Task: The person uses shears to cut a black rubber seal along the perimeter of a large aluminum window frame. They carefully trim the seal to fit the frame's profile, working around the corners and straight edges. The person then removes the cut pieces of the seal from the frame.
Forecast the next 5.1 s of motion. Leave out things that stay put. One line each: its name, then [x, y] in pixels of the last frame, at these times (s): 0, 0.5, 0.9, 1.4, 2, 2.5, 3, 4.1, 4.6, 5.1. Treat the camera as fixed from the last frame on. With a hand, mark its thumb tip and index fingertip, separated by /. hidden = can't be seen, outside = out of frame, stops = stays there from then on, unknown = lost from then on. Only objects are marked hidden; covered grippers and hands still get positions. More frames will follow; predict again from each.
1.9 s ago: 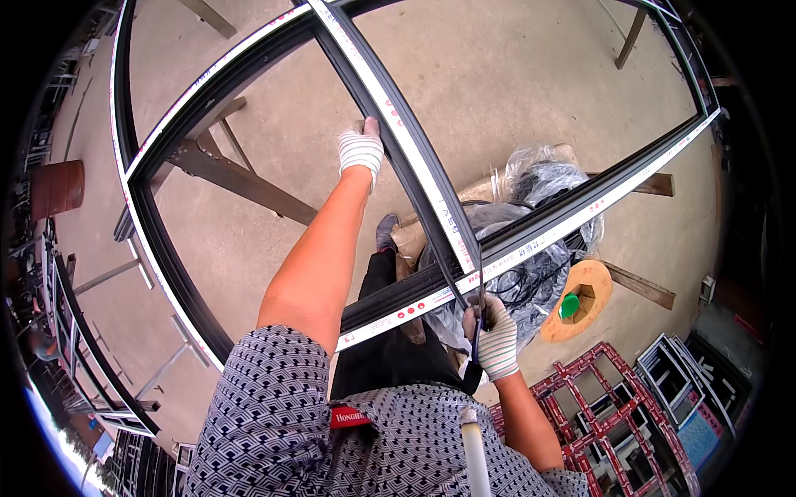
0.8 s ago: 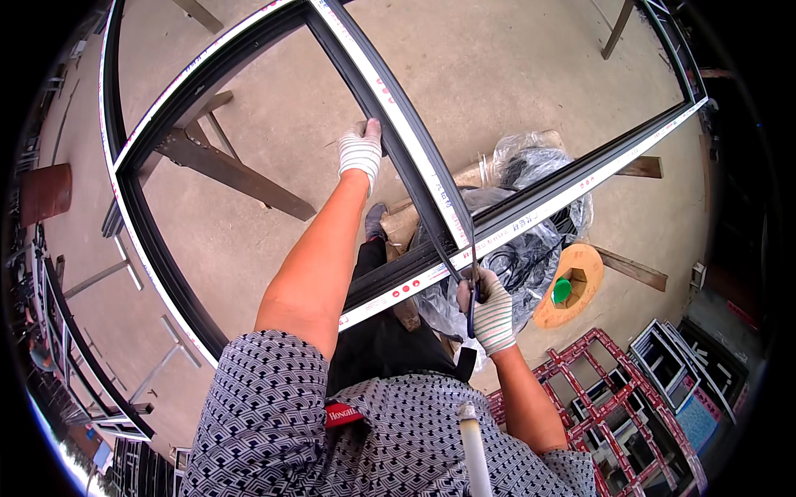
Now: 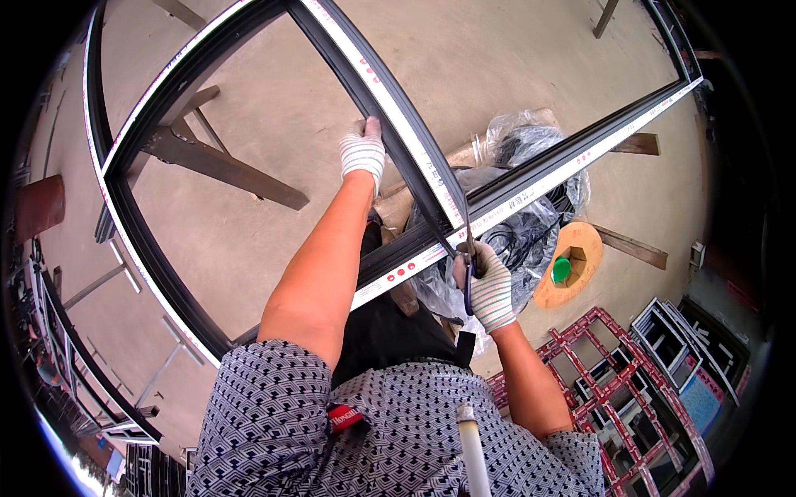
blue-handled shears: [470, 253] [465, 247] [464, 240] [460, 239] [460, 236] [461, 233] [464, 227] [477, 167] [482, 179] [477, 177]
long black rubber seal strip: [444, 244] [442, 240] [442, 237] [443, 235] [443, 239] [443, 235] [445, 235] [467, 242] stops
left hand: [372, 117]/[373, 122] [379, 130]/[379, 133] [384, 138]/[382, 143] [394, 150]/[396, 155] [414, 184]/[410, 185] [420, 193]/[416, 195] [428, 204]/[420, 202] [395, 151]/[388, 157] [313, 28]/[313, 40] [287, 17]/[302, 31]
right hand: [457, 260]/[461, 250] [453, 254]/[459, 242] [454, 248]/[460, 237] [453, 247]/[461, 236] [454, 248]/[461, 235] [453, 244]/[460, 233] [460, 235]/[471, 222] [481, 188]/[486, 159] [486, 201]/[491, 168] [481, 194]/[486, 163]

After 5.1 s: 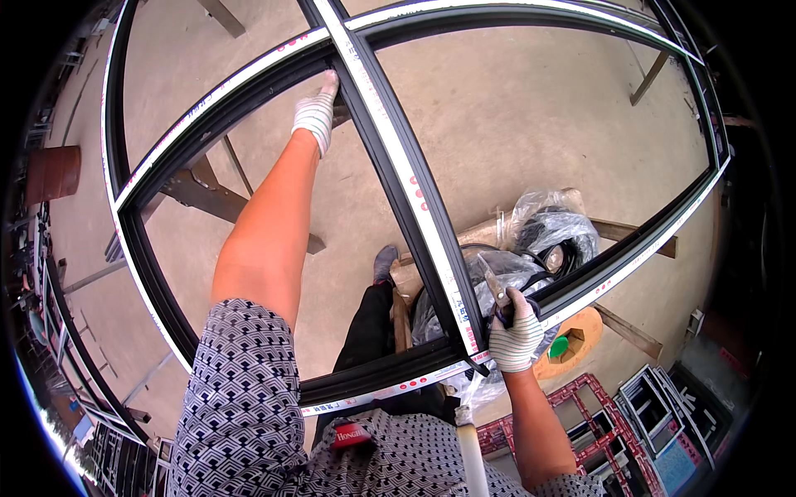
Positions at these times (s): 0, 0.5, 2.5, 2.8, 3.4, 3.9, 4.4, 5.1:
blue-handled shears: [500, 298] [496, 276] [442, 411] [442, 408] [442, 405] [441, 403] [436, 403] [429, 409]
lit cigarette: [470, 452] [470, 452] [243, 336] [293, 468] [416, 468] [267, 313] [296, 332] [239, 451]
left hand: [329, 72]/[344, 89] [341, 312]/[348, 301] [241, 384]/[235, 355] outside outside [266, 383]/[262, 358] outside/[290, 482] outside
right hand: [499, 312]/[512, 288] [492, 292]/[508, 274] [431, 403]/[435, 399] [404, 372]/[412, 369] [409, 382]/[423, 377] [432, 400]/[438, 401] [429, 402]/[436, 403] [419, 411]/[426, 411]

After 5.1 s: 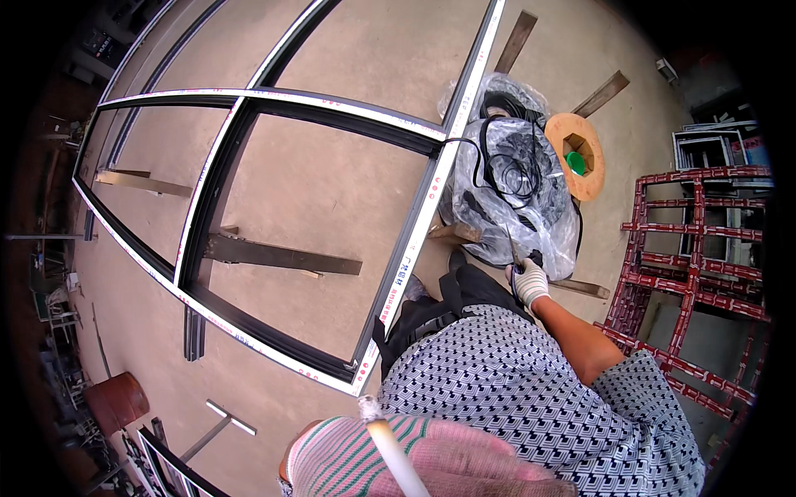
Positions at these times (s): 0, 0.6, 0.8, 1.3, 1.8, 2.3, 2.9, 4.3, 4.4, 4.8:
blue-handled shears: [515, 261] [513, 244] [523, 252] [544, 267] [519, 325] [511, 362] [492, 414] [434, 383] [432, 373] [397, 318]
lit cigarette: [392, 450] [302, 230] stops
left hand: outside/[469, 399] [336, 476]/[473, 349] [288, 300]/[320, 282] [317, 301]/[313, 293] [322, 347]/[319, 345] [324, 339]/[321, 342] [324, 340]/[321, 343] [292, 327]/[287, 330] [299, 320]/[295, 321] [366, 218]/[365, 224]
right hand: [508, 268]/[517, 268] [510, 251]/[519, 251] [518, 255]/[524, 254] [531, 268]/[535, 271] [508, 323]/[512, 325] [500, 357]/[502, 360] [485, 409]/[486, 410] [423, 377]/[426, 379] [418, 368]/[423, 369] [381, 314]/[388, 315]

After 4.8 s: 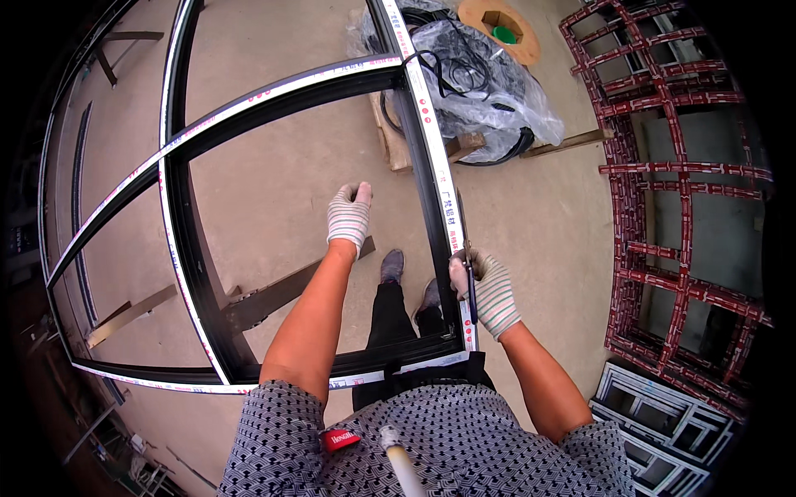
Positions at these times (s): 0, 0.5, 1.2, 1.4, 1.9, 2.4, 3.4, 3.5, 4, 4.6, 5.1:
blue-handled shears: [468, 258] [437, 206] [403, 151] [404, 145] [407, 132] [412, 111] [408, 111] [409, 113] [407, 120] [402, 126] [399, 142]
long black rubber seal strip: [417, 55] [417, 55] [417, 55] [417, 55] [417, 55] [417, 55] [417, 55] [417, 55] [417, 55] [414, 58] [396, 32]
left hand: [366, 184]/[367, 192] [390, 86]/[396, 99] [391, 88]/[399, 101] [391, 86]/[399, 100] [390, 87]/[399, 100] [393, 89]/[402, 103] [394, 89]/[402, 102] [394, 89]/[402, 103] [392, 90]/[398, 104] [415, 68]/[404, 55] [391, 45]/[386, 48]
right hand: [451, 264]/[455, 260] [416, 207]/[421, 211] [386, 139]/[405, 163] [386, 134]/[410, 157] [392, 124]/[419, 154] [391, 107]/[415, 142] [390, 106]/[405, 139] [391, 108]/[407, 139] [394, 114]/[412, 145] [392, 116]/[408, 144] [391, 140]/[409, 161]

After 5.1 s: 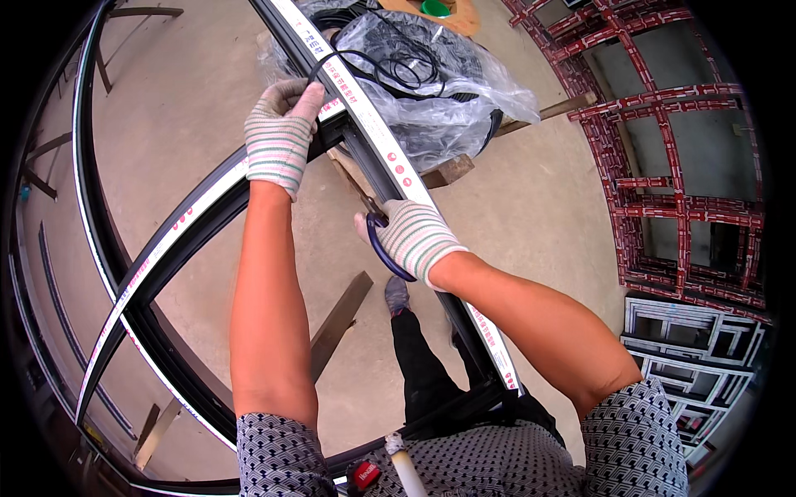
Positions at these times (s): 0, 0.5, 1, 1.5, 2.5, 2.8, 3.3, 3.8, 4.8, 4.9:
blue-handled shears: [373, 211] [446, 210] [470, 232] [470, 235] [471, 235] [476, 234] [473, 236] [476, 233] [493, 224] [493, 222]
long black rubber seal strip: [318, 66] [427, 251] [449, 297] [442, 300] [439, 302] [439, 305] [438, 304] [437, 309] [456, 292] [456, 291]
left hand: [319, 88]/[312, 91] [431, 270]/[420, 257] [342, 143]/[345, 156] [343, 130]/[342, 134] [341, 136]/[346, 144] [341, 136]/[345, 141] [331, 140]/[341, 147] [330, 138]/[343, 146] [168, 266]/[180, 262] [157, 277]/[169, 270]
right hand: [363, 217]/[392, 227] [430, 217]/[434, 215] [455, 240]/[463, 225] [455, 245]/[468, 227] [455, 244]/[469, 226] [460, 245]/[473, 227] [458, 245]/[471, 226] [460, 244]/[472, 226] [476, 233]/[484, 213] [477, 233]/[487, 213]

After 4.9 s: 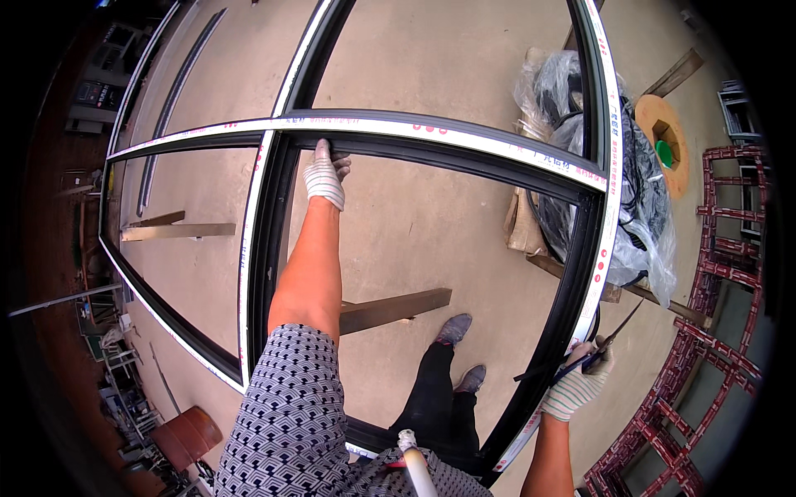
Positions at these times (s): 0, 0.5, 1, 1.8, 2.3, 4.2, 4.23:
blue-handled shears: [598, 349] [589, 325] [607, 402] outside outside [508, 471] [509, 468]
long black rubber seal strip: [532, 373] [532, 356] [547, 411] outside outside [495, 384] [498, 378]
left hand: [321, 141]/[333, 146] [385, 202]/[402, 211] [532, 439]/[528, 430] outside outside [500, 307]/[502, 305] [504, 300]/[505, 298]
right hand: [584, 347]/[600, 339] [576, 330]/[591, 323] [605, 394]/[609, 387] outside/[590, 491] outside/[556, 496] [495, 475]/[502, 465] [495, 473]/[502, 463]

